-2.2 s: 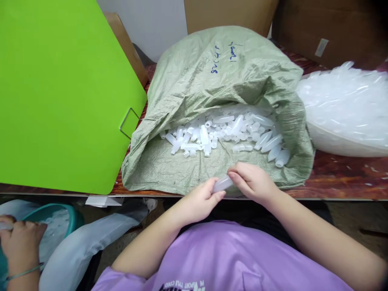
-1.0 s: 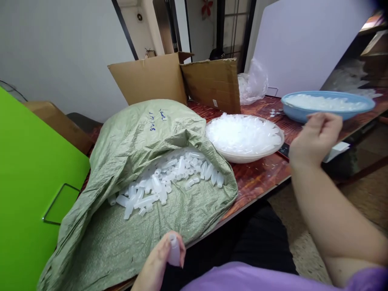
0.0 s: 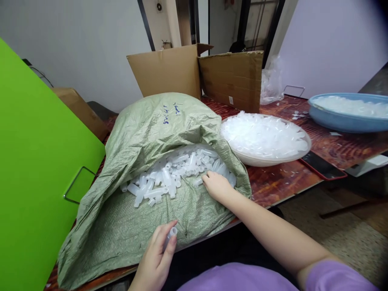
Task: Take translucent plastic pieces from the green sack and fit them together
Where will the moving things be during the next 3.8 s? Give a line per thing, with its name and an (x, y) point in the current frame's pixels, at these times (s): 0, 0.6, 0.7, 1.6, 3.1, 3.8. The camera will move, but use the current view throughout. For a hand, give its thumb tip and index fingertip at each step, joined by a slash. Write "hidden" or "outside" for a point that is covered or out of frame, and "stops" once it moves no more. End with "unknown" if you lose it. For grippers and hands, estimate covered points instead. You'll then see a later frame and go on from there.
translucent plastic bottle: (172, 235) (186, 227) (184, 229) (185, 252) (197, 280) hidden
small translucent cap: (197, 183) (194, 218) (192, 226) (192, 251) hidden hidden
left hand: (175, 236)/(178, 223) (190, 234)/(189, 214) (188, 236)/(189, 217) (190, 261)/(185, 265) outside (207, 256)/(212, 257)
right hand: (205, 182)/(204, 181) (196, 226)/(186, 213) (195, 230)/(187, 221) (190, 248)/(190, 245) (187, 288)/(203, 283) (203, 184)/(201, 178)

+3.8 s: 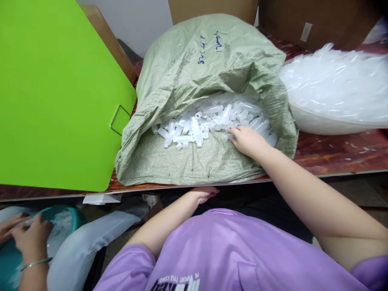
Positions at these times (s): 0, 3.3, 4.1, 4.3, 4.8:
small translucent cap: (231, 136) (222, 153) stops
right hand: (231, 138)/(230, 133) (222, 157)/(223, 156) stops

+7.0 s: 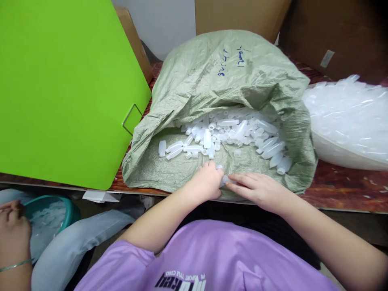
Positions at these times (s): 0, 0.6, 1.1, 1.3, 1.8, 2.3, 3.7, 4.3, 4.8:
small translucent cap: (237, 154) (237, 154) (237, 154) (237, 154) (237, 154) (237, 156) (220, 172) (218, 174) hidden
bunch of translucent plastic bottles: (220, 175) (223, 176) (223, 175) (221, 175) (217, 177) (211, 173) (207, 176) stops
left hand: (217, 188)/(219, 177) (215, 186)/(220, 178) (214, 187)/(218, 177) (214, 187)/(218, 177) (214, 187)/(216, 177) (209, 187)/(213, 177) (205, 185)/(210, 178) (205, 186)/(210, 179) (207, 183)/(210, 177)
right hand: (241, 188)/(227, 186) (229, 185)/(231, 179) (230, 182)/(230, 182) (229, 186)/(226, 179) (227, 173)/(225, 170) (233, 158)/(232, 151) (217, 170)/(216, 173) (216, 170)/(216, 174) (214, 177)/(212, 169)

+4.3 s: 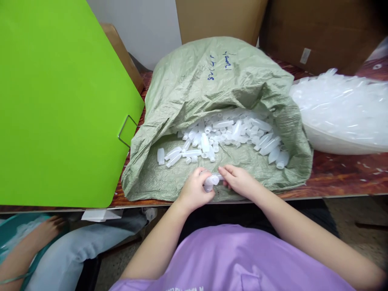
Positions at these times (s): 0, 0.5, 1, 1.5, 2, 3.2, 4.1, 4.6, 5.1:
bunch of translucent plastic bottles: (211, 181) (213, 179) (214, 179) (214, 178) (208, 175) hidden (185, 182) (199, 191) (197, 193)
small translucent cap: hidden hidden hidden hidden hidden hidden (204, 172) (220, 190) (216, 194)
left hand: (210, 189)/(214, 182) (211, 186)/(213, 180) (211, 186)/(213, 183) (211, 185)/(212, 180) (211, 185)/(206, 163) unknown
right hand: (218, 172)/(219, 176) (218, 179)/(214, 172) (219, 177)/(222, 181) (217, 177)/(213, 165) (215, 171)/(216, 171) (257, 213)/(259, 217) (201, 176)/(199, 170) (222, 191)/(219, 191) (221, 201)/(214, 197)

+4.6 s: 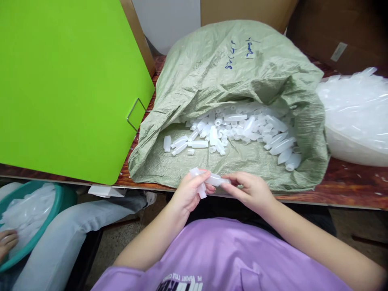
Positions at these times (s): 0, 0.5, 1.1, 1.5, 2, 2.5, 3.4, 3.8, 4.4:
bunch of translucent plastic bottles: (202, 180) (201, 182) (193, 178) (192, 179) (179, 170) (173, 164) (193, 162) stops
small translucent cap: (224, 182) (220, 186) (213, 176) (210, 182) (194, 164) hidden hidden hidden hidden
small translucent cap: (191, 151) (191, 151) (191, 151) (191, 151) (191, 151) (196, 167) (202, 173) stops
left hand: (212, 172)/(208, 173) (208, 175)/(205, 174) (199, 170)/(196, 169) (195, 171)/(193, 171) (179, 164)/(175, 160) (168, 158)/(169, 156) (187, 152)/(189, 150) (186, 152)/(188, 149) (183, 152)/(186, 150)
right hand: (226, 183)/(223, 183) (224, 193)/(217, 188) (211, 183)/(211, 179) (204, 187)/(210, 183) (195, 156)/(194, 159) (192, 171)/(193, 164) (198, 172)/(203, 175) (197, 175)/(199, 176) (194, 180)/(200, 180)

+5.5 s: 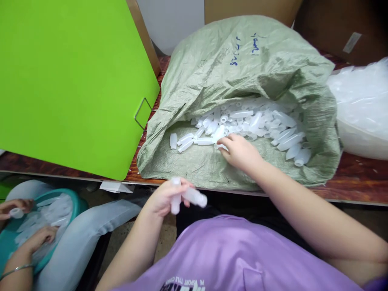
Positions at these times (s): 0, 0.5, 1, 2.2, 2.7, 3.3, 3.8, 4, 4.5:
small translucent cap: (219, 145) (220, 148) (251, 165) (241, 167) (237, 169) (234, 169) (234, 164) (236, 169) (239, 175)
bunch of translucent plastic bottles: (182, 141) (182, 141) (182, 141) (184, 145) (178, 149) (182, 153) (214, 172) (218, 177) (224, 181)
right hand: (219, 149)/(217, 147) (221, 152)/(221, 146) (250, 171)/(256, 167) (243, 173)/(242, 167) (239, 175)/(236, 169) (235, 175)/(232, 168) (237, 172)/(231, 161) (246, 176)/(235, 168) (249, 184)/(237, 176)

